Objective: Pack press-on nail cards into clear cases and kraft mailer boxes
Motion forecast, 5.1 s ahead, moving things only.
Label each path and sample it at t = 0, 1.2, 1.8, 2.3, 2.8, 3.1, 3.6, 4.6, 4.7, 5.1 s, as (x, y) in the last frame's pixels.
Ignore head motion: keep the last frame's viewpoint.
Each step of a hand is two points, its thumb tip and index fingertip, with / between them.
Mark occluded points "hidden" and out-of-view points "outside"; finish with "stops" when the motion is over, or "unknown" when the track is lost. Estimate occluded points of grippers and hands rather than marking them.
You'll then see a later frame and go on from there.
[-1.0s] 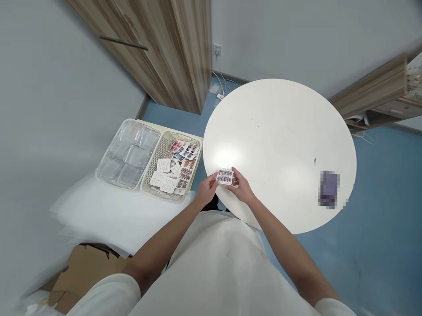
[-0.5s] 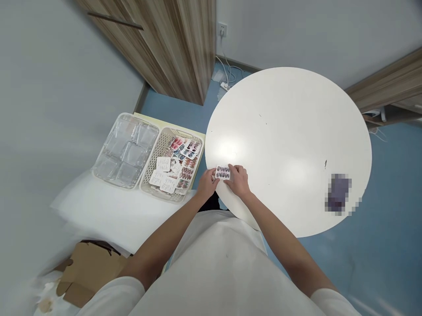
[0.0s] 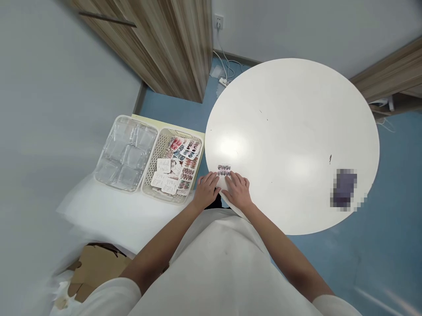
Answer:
small clear plastic case: (108, 169) (108, 169) (108, 169) (108, 169) (108, 169) (108, 169) (106, 170) (124, 201) (138, 209) (207, 215)
left hand: (220, 188)/(221, 178) (217, 185)/(218, 172) (215, 202)/(214, 191) (196, 231)/(195, 219) (156, 247)/(155, 234) (129, 232)/(123, 217) (101, 182)/(101, 178) (109, 224)/(113, 214) (125, 230)/(129, 221) (195, 236)/(194, 221)
right hand: (224, 190)/(226, 177) (222, 188)/(225, 175) (236, 196)/(230, 191) (214, 213)/(208, 212) (172, 226)/(168, 222) (152, 210)/(147, 207) (118, 177)/(111, 169) (131, 212)/(128, 205) (147, 219)/(147, 209) (213, 234)/(221, 215)

